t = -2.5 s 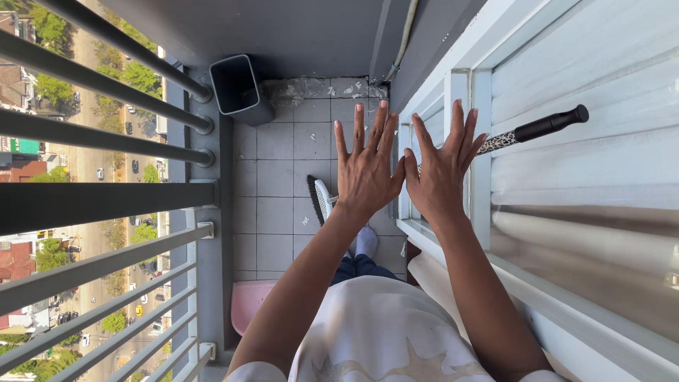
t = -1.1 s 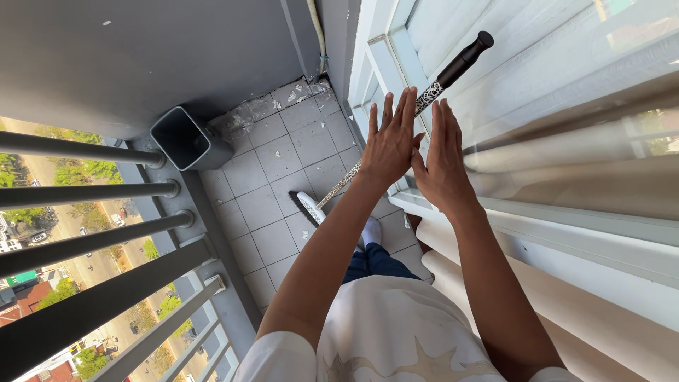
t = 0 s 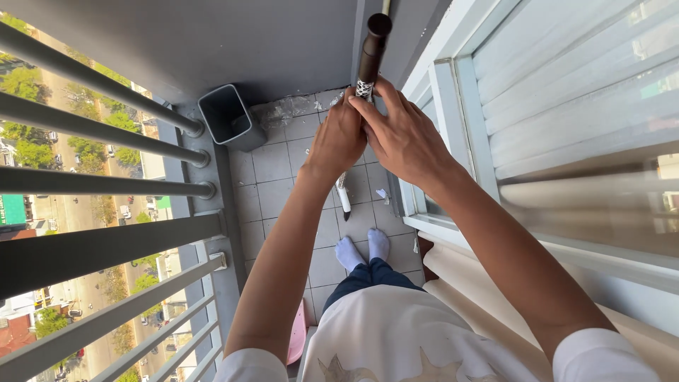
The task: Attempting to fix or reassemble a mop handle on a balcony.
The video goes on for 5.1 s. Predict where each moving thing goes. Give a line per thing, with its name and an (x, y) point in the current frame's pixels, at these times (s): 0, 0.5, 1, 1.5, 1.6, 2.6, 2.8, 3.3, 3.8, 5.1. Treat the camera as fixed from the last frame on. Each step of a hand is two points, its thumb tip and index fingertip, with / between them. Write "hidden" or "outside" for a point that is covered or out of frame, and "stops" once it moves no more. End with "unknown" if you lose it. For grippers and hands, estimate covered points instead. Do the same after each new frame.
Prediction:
broom with black-and-white patterned handle: (363, 95) (300, 91) (302, 102) (303, 105) (298, 101) (257, 84) (249, 82) (199, 89) (131, 79) (146, 16)
left hand: (359, 122)/(361, 103) (315, 89)/(310, 76) (314, 113)/(309, 93) (313, 116)/(309, 104) (310, 113)/(305, 101) (275, 101)/(261, 84) (270, 98)/(256, 82) (228, 102)/(207, 82) (165, 81)/(147, 68) (161, 12)/(148, 15)
right hand: (369, 128)/(355, 97) (313, 97)/(313, 67) (292, 110)/(290, 92) (296, 110)/(297, 102) (292, 107)/(294, 98) (253, 97)/(261, 93) (247, 95)/(244, 87) (198, 100)/(192, 87) (115, 77)/(109, 66) (192, 50)/(159, 32)

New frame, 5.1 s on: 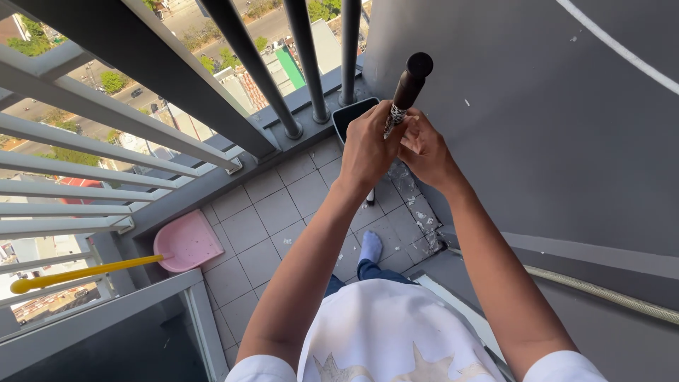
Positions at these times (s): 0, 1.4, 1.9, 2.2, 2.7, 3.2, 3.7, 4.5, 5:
broom with black-and-white patterned handle: (395, 119) (398, 164) (410, 175) (426, 176) (440, 179) (438, 183) (424, 186) (423, 191) (430, 187)
left hand: (408, 120)/(400, 109) (428, 164)/(414, 155) (435, 155)/(424, 185) (451, 161)/(433, 188) (469, 168)/(451, 194) (472, 168)/(449, 196) (460, 169)/(440, 195) (447, 179)/(431, 205) (453, 176)/(435, 203)
right hand: (389, 144)/(393, 110) (395, 170)/(396, 166) (397, 190)/(404, 180) (402, 193)/(409, 179) (411, 196)/(421, 183) (411, 199)/(424, 178) (414, 186)/(422, 186) (407, 197)/(416, 194) (406, 201)/(413, 195)

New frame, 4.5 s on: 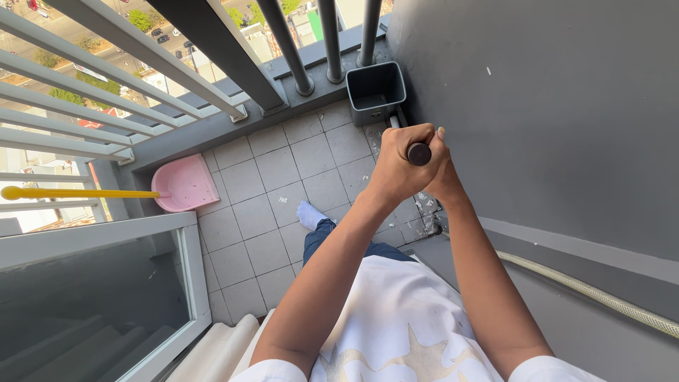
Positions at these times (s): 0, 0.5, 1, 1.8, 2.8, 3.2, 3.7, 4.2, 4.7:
broom with black-and-white patterned handle: (417, 153) (425, 148) (435, 146) (438, 143) (424, 156) (424, 153) (429, 149) stops
left hand: (442, 135)/(420, 163) (448, 132)/(424, 160) (459, 132)/(439, 161) (473, 124)/(440, 158) (458, 136)/(432, 162) (450, 133)/(429, 163) (455, 136)/(432, 162) (455, 138)/(436, 164) (460, 140)/(440, 161)
right hand: (403, 161)/(412, 160) (400, 165)/(408, 158) (399, 168)/(409, 150) (402, 168)/(413, 145) (407, 158)/(416, 150) (406, 163)/(415, 159) (403, 169)/(410, 157) (398, 171)/(408, 153) (395, 175)/(409, 144)

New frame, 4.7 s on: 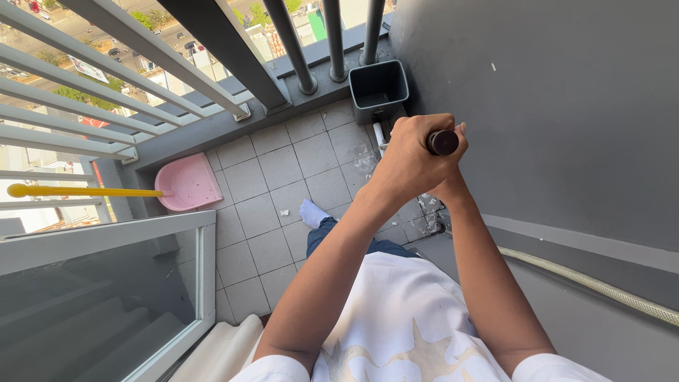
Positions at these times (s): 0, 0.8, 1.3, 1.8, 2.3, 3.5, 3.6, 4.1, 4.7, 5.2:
broom with black-and-white patterned handle: (437, 142) (435, 137) (421, 138) (421, 146) (418, 141) (423, 136) (423, 136) (406, 125) (395, 113) (405, 144)
left hand: (465, 132)/(445, 154) (469, 123)/(442, 151) (455, 121)/(432, 151) (449, 127)/(429, 157) (443, 127)/(426, 155) (448, 123)/(431, 149) (450, 121)/(431, 148) (442, 106)/(416, 139) (421, 111)/(405, 110) (436, 124)/(413, 158)
right hand: (399, 170)/(413, 139) (408, 160)/(423, 134) (412, 151)/(419, 150) (403, 159)/(413, 153) (397, 162)/(409, 142) (391, 167)/(401, 143) (392, 166)/(402, 142) (392, 147)/(403, 136) (396, 140)/(398, 120) (399, 151)/(407, 154)

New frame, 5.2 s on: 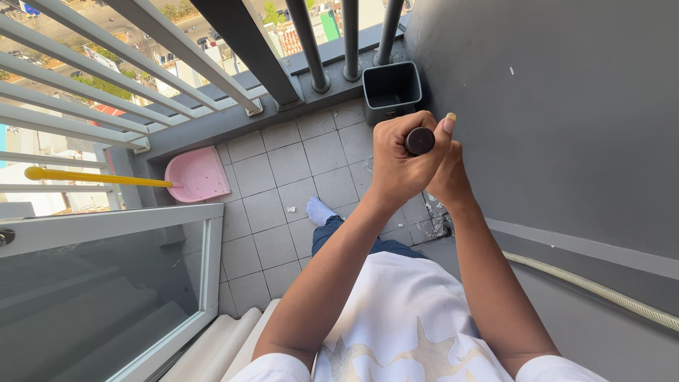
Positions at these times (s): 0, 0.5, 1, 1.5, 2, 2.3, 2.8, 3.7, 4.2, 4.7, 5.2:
broom with black-and-white patterned handle: (418, 141) (419, 145) (410, 144) (380, 142) (380, 151) (369, 152) (389, 143) (388, 156) (373, 155) (363, 155) (347, 162)
left hand: (452, 120)/(426, 154) (445, 123)/(422, 158) (434, 123)/(413, 158) (399, 119)/(383, 155) (395, 138)/(373, 161) (380, 140)/(365, 163) (396, 140)/(367, 157) (400, 160)/(380, 172) (386, 146)/(361, 170) (367, 137)/(347, 168) (356, 141)/(347, 170)
right hand: (410, 148)/(418, 152) (396, 159)/(411, 144) (388, 159)/(404, 140) (374, 154)/(381, 153) (370, 163)/(378, 155) (363, 166)/(369, 160) (380, 162)/(385, 153) (354, 176)/(354, 148) (345, 168)/(346, 145) (358, 167)/(364, 160) (353, 166)/(357, 169)

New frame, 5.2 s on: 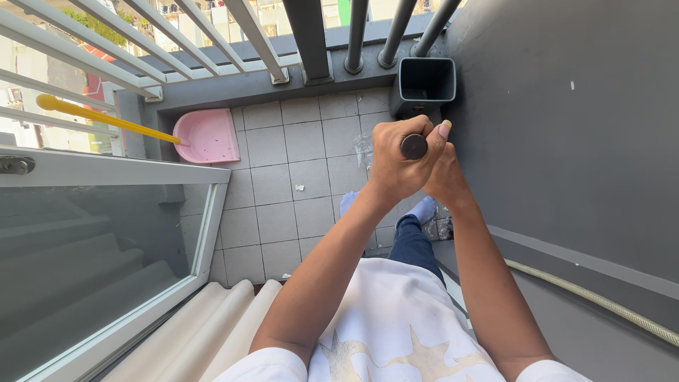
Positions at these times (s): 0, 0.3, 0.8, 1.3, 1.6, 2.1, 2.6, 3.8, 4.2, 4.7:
broom with black-and-white patterned handle: (414, 146) (407, 149) (418, 144) (424, 140) (431, 139) (443, 147) (430, 126) (437, 68) (459, 50) (447, 57)
left hand: (448, 125)/(427, 154) (438, 128)/(420, 157) (448, 133)/(423, 155) (449, 134)/(427, 155) (456, 136)/(426, 155) (466, 152)/(449, 161) (463, 115)/(435, 131) (483, 23)/(462, 60) (498, 20)/(471, 45) (481, 34)/(450, 57)
right hand: (407, 152)/(411, 157) (406, 155)/(413, 162) (408, 157)/(415, 159) (401, 159)/(410, 149) (400, 158)/(409, 151) (392, 155)/(397, 132) (426, 111)/(395, 110) (434, 83)/(438, 90) (431, 83)/(438, 76) (416, 94)/(426, 76)

